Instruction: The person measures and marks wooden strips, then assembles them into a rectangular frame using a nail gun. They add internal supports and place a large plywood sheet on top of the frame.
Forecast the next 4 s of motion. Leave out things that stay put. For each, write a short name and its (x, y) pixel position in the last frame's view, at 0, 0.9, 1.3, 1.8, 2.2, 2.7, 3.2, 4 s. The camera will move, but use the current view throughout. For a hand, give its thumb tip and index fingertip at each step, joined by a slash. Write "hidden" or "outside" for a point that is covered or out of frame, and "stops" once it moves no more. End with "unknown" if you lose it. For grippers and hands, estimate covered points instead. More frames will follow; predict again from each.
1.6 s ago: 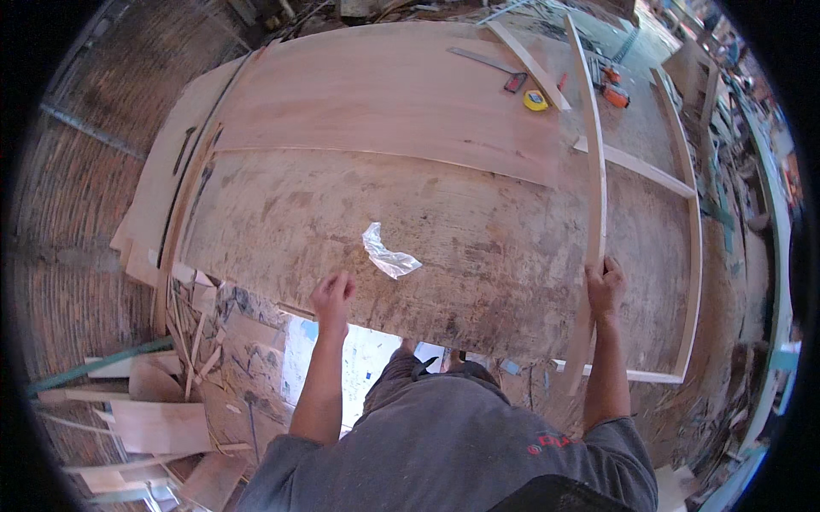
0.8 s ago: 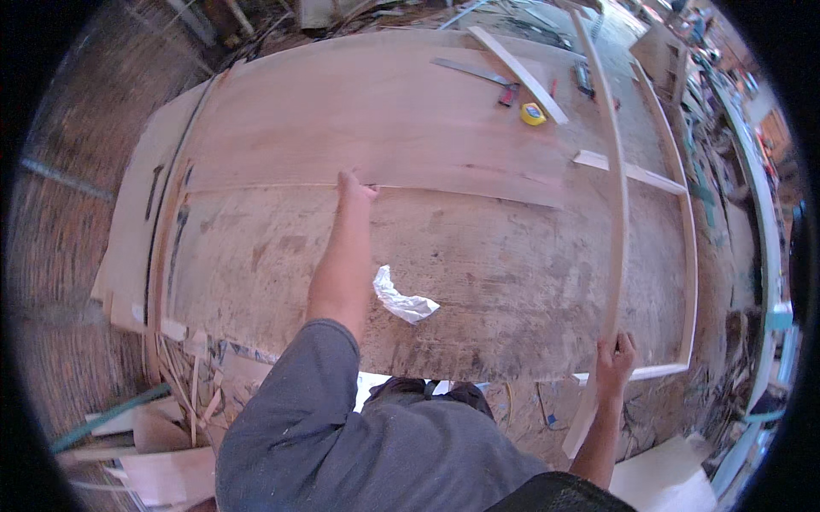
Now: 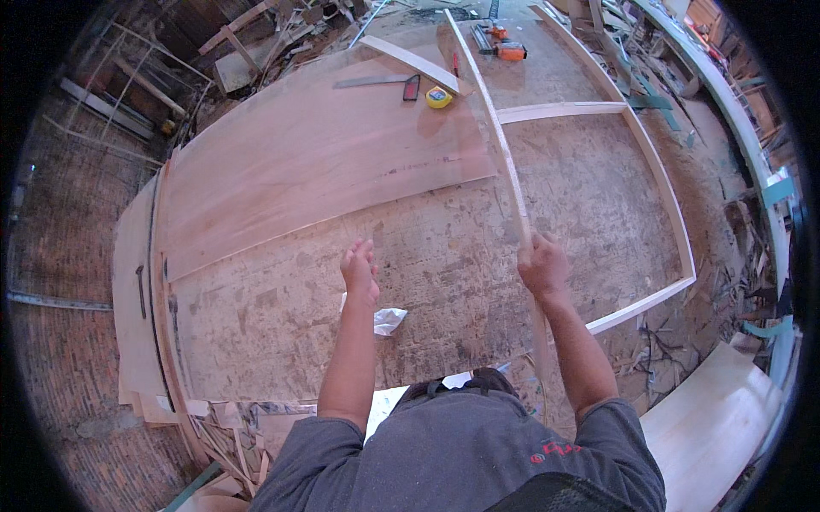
long wooden strip: (505, 154) (503, 157) (512, 188) (526, 200) (529, 203) (507, 152) (502, 144) (502, 144)
left hand: (369, 241)/(361, 237) (382, 242)/(377, 240) (378, 244)/(377, 243) (384, 248)/(379, 245) (378, 254)/(375, 252) (373, 260)/(368, 255) (367, 262)/(356, 256) (411, 289)/(397, 281)
right hand: (526, 249)/(531, 245) (521, 252)/(527, 248) (519, 243)/(528, 235) (522, 230)/(532, 215) (532, 230)/(540, 212) (535, 237)/(543, 220) (554, 252)/(569, 234) (615, 312)/(618, 306)

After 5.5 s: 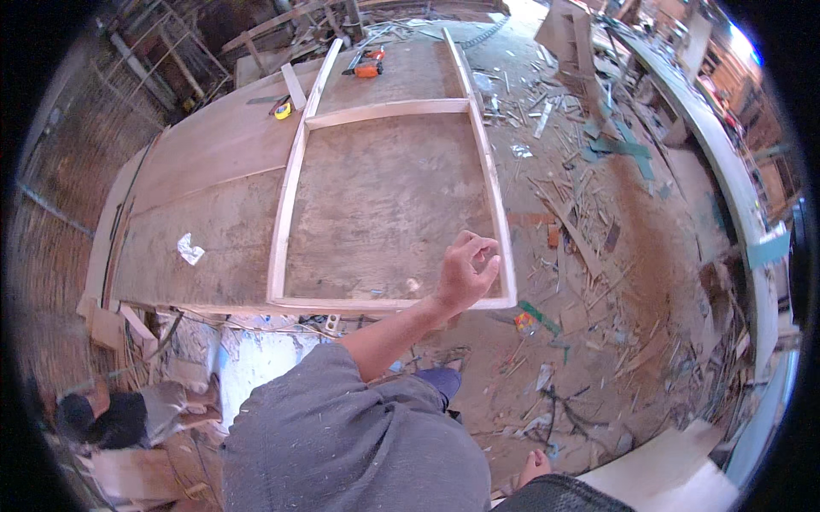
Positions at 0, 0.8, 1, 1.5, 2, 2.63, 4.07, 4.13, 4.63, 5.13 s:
reddish plywood sheet: (215, 147) (215, 147) (215, 147) (215, 147) (215, 147) (182, 151) (177, 207) (175, 205) (173, 189) (160, 170)
yellow tape measure: (283, 111) (283, 111) (283, 111) (283, 111) (283, 111) (308, 101) (244, 190) (242, 188) (252, 167) (252, 167)
try square with red handle: (269, 100) (269, 100) (269, 100) (269, 100) (269, 100) (260, 98) (170, 174) (164, 175) (144, 182) hidden
short wooden strip: (293, 86) (293, 86) (293, 86) (293, 86) (293, 86) (284, 82) (169, 152) (163, 153) (148, 162) hidden
left hand: (493, 259)/(494, 245) (386, 328)/(379, 324) (326, 408)/(322, 402) (222, 460)/(222, 454) (194, 417)/(199, 418) (158, 278)/(162, 280) (126, 215)/(131, 209) (123, 211)/(128, 204) (105, 174)/(106, 172) (110, 173)/(122, 169)
right hand: (527, 459)/(533, 456) (592, 224)/(592, 216) (583, 196)/(581, 189) (292, 194)/(293, 191) (310, 155)/(317, 159) (318, 148)/(318, 150) (163, 283)/(167, 287) (155, 284)/(161, 287) (142, 235)/(149, 218) (97, 200)/(111, 189)

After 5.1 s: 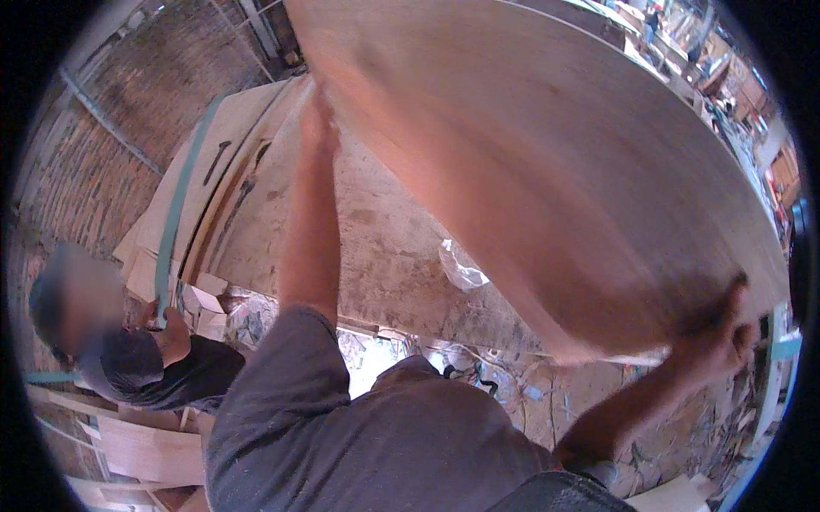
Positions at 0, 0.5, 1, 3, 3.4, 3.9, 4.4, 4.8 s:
reddish plywood sheet: (551, 166) (612, 200) (668, 332) hidden hidden outside outside (746, 373)
left hand: (322, 84)/(323, 91) (423, 190)/(448, 218) (509, 188)/(528, 229) (649, 427)/(643, 421) (645, 409)/(641, 402) (681, 418)/(678, 413) (675, 449)/(670, 445) (673, 451)/(667, 441)

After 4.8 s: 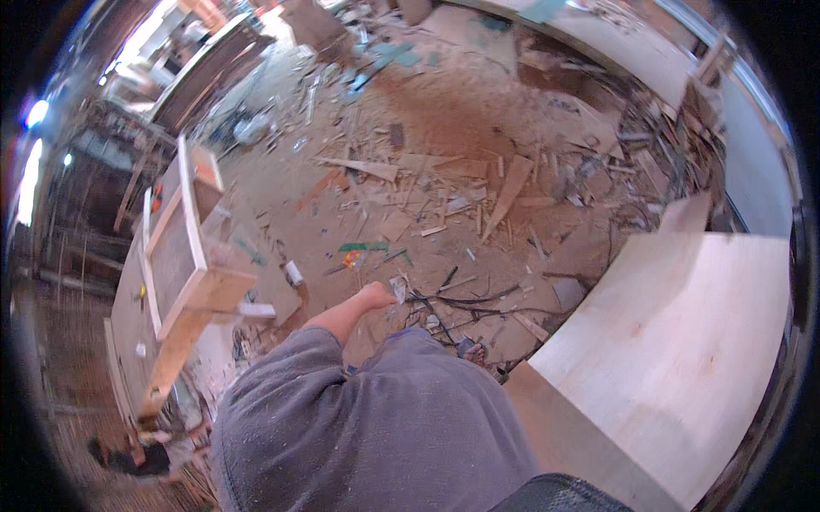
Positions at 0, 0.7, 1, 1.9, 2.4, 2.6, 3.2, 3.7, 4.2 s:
left hand: (399, 302)/(382, 299) (382, 317)/(372, 318) (346, 293)/(341, 290) (211, 194)/(212, 199) (186, 192)/(185, 197) (178, 204)/(176, 211) (194, 192)/(197, 202) (190, 191)/(195, 202) (180, 225)/(181, 232)
right hand: (693, 454)/(703, 460) (529, 329)/(539, 320) (457, 255)/(463, 247) (326, 132)/(330, 127) (236, 148)/(239, 147) (213, 154)/(215, 154) (175, 179)/(175, 181) (179, 180)/(179, 182) (157, 218)/(155, 220)

